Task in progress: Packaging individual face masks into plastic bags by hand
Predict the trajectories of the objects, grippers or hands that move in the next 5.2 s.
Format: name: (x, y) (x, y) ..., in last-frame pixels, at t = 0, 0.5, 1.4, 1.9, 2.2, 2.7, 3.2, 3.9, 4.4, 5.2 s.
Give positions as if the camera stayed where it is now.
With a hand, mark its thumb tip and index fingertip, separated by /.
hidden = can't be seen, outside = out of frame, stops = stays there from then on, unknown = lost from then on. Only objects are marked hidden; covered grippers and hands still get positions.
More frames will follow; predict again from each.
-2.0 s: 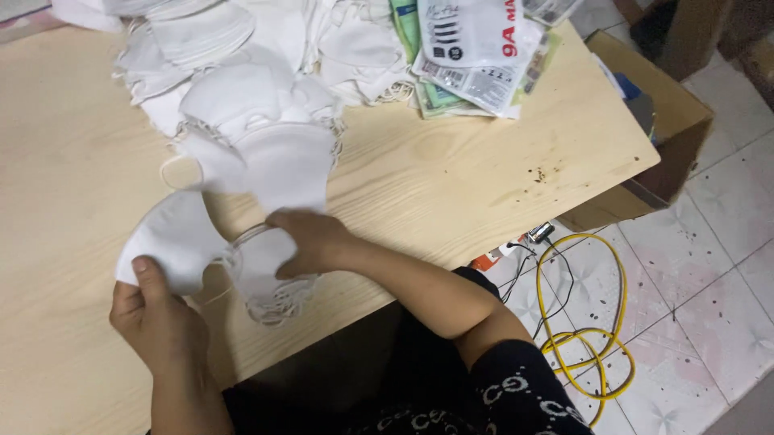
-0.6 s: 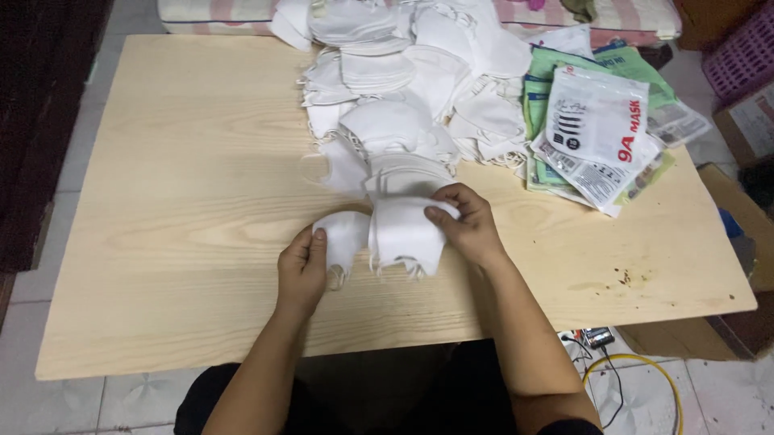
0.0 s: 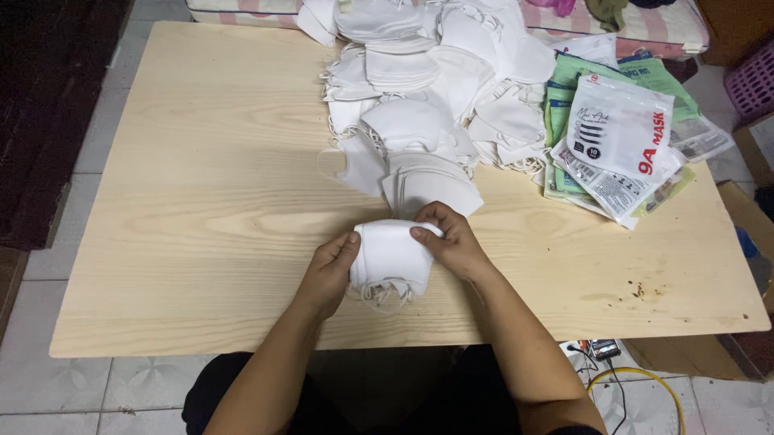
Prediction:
left hand: (356, 230)/(377, 233) (353, 231)/(371, 230) (364, 240)/(376, 228) (358, 239)/(370, 230) (352, 235)/(364, 227) (350, 230)/(363, 224) (355, 232)/(367, 225) (351, 231)/(363, 224) (352, 228)/(363, 220) (354, 231)/(364, 227)
right hand: (413, 230)/(418, 221) (418, 224)/(425, 216) (426, 207)/(437, 195) (448, 210)/(464, 184) (455, 201)/(463, 193) (405, 242)/(413, 234) (433, 206)/(445, 196) (462, 197)/(465, 197) (428, 220)/(431, 215) (451, 208)/(465, 190)

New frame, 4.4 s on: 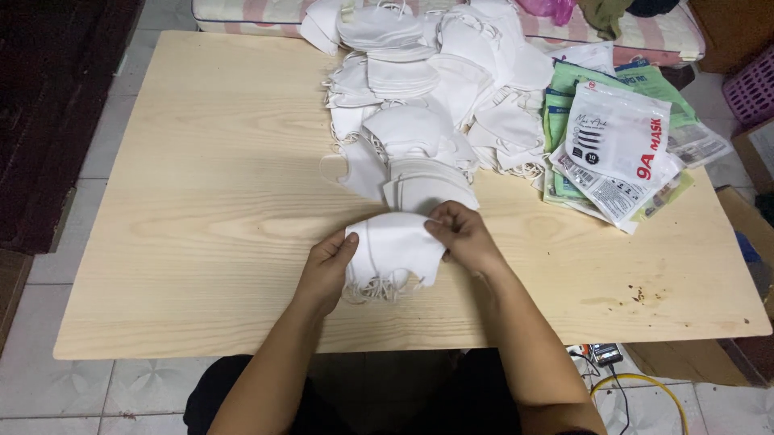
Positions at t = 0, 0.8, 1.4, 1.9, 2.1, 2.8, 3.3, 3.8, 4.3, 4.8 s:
right hand: (428, 225)/(431, 219) (451, 213)/(464, 195) (471, 198)/(473, 192) (411, 229)/(412, 225) (428, 210)/(435, 197) (477, 193)/(481, 189) (416, 230)/(418, 226) (454, 215)/(475, 188) (471, 198)/(473, 193) (460, 212)/(462, 202)

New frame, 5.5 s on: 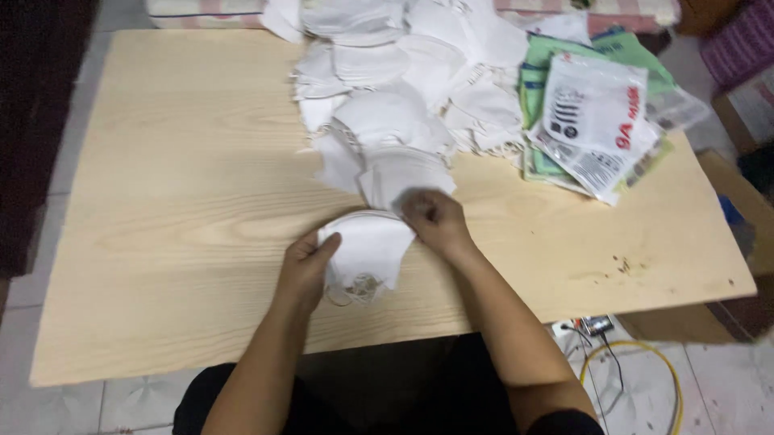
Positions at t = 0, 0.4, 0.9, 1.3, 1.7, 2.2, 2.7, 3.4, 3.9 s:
stack of white face masks: (365, 249) (365, 253) (366, 251) (367, 250) (363, 249) (344, 260) (348, 236) (345, 244) (362, 257)
left hand: (337, 236)/(341, 233) (342, 237)/(343, 230) (345, 237)/(346, 230) (346, 235)/(347, 229) (355, 228)/(355, 226) (332, 242)/(329, 217) (303, 223)/(337, 225) (309, 227)/(339, 228) (344, 243)/(346, 229)
right hand: (404, 209)/(412, 197) (431, 198)/(443, 179) (429, 195)/(434, 185) (440, 177)/(441, 172) (385, 226)/(386, 223) (375, 258)/(372, 232) (359, 261)/(361, 231) (362, 264)/(369, 249) (397, 228)/(382, 219)

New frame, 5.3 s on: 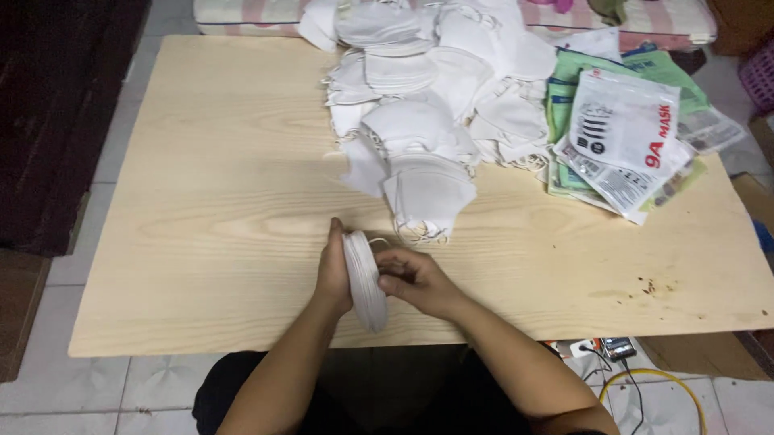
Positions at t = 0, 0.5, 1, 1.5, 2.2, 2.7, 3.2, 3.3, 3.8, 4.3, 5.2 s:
right hand: (381, 283)/(372, 261) (389, 267)/(377, 250) (385, 275)/(378, 250) (379, 281)/(374, 258) (383, 273)/(373, 242) (372, 277)/(367, 250) (383, 265)/(369, 240) (374, 273)/(366, 247) (378, 273)/(367, 251) (386, 266)/(370, 249) (383, 264)/(372, 243)

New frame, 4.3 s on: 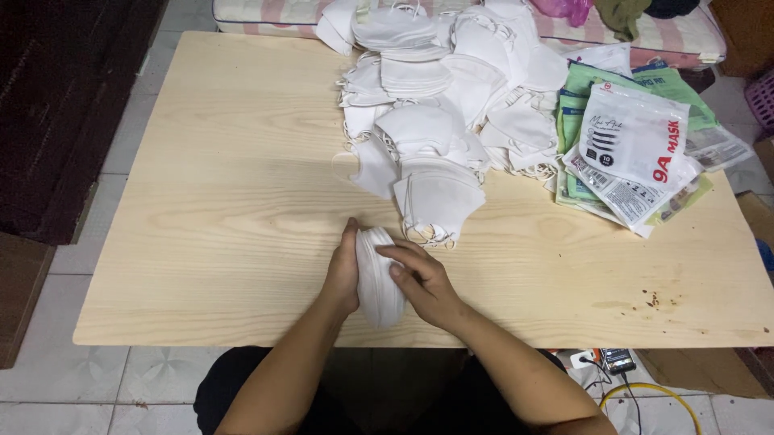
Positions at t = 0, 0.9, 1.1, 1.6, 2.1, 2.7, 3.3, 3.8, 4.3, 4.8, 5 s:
stack of white face masks: (379, 275) (378, 276) (374, 267) (385, 235) (385, 237) (360, 217) (316, 197) (315, 201) (313, 202) (310, 199) (298, 192)
9A MASK plastic bag: (634, 133) (634, 133) (634, 133) (634, 133) (634, 133) (634, 133) (634, 133) (634, 133) (627, 145) (627, 140) (582, 140)
left hand: (357, 216)/(381, 234) (358, 220)/(376, 236) (351, 226)/(355, 222) (382, 251)/(377, 240) (379, 265)/(377, 246) (373, 243)/(366, 246) (336, 222)/(321, 202) (332, 227)/(322, 212) (329, 225)/(321, 214) (327, 224)/(322, 212) (316, 220)/(305, 202)
right hand: (397, 267)/(382, 250) (393, 266)/(383, 245) (379, 261)/(386, 221) (416, 254)/(415, 223) (403, 258)/(404, 224) (465, 216)/(472, 201) (566, 208)/(573, 202) (589, 200)/(619, 175) (614, 194)/(626, 173) (616, 187)/(618, 182) (549, 177)/(545, 174)

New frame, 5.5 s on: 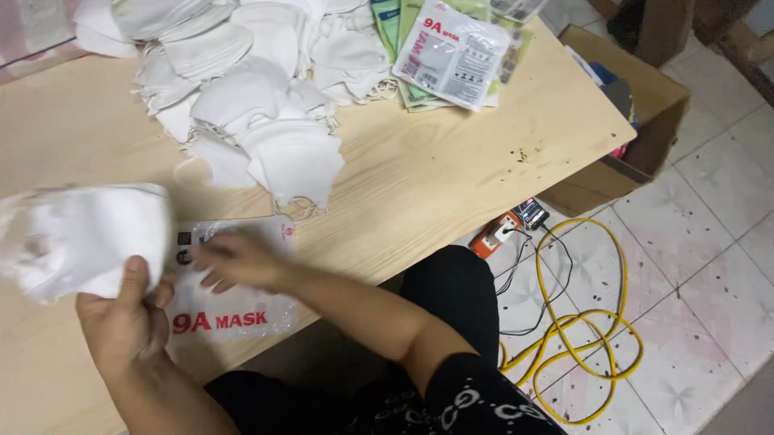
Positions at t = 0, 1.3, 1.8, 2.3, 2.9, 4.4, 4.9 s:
stack of white face masks: (91, 239) (343, 175) (338, 181) (338, 186) (336, 193) (261, 251) (254, 262)
9A MASK plastic bag: (236, 280) (238, 279) (236, 276) (227, 276) (243, 263) (218, 279) (198, 294)
left hand: (139, 256)/(115, 243) (287, 262)/(252, 237) (296, 274)/(276, 254) (270, 259)/(265, 253) (267, 244)/(278, 248) (224, 272)/(222, 277) (259, 271)/(249, 268)
right hand: (191, 249)/(192, 260) (345, 168)/(352, 151) (338, 171)/(341, 149) (338, 180)/(341, 158) (339, 186)/(336, 169) (272, 251)/(265, 237) (257, 261)/(258, 247)

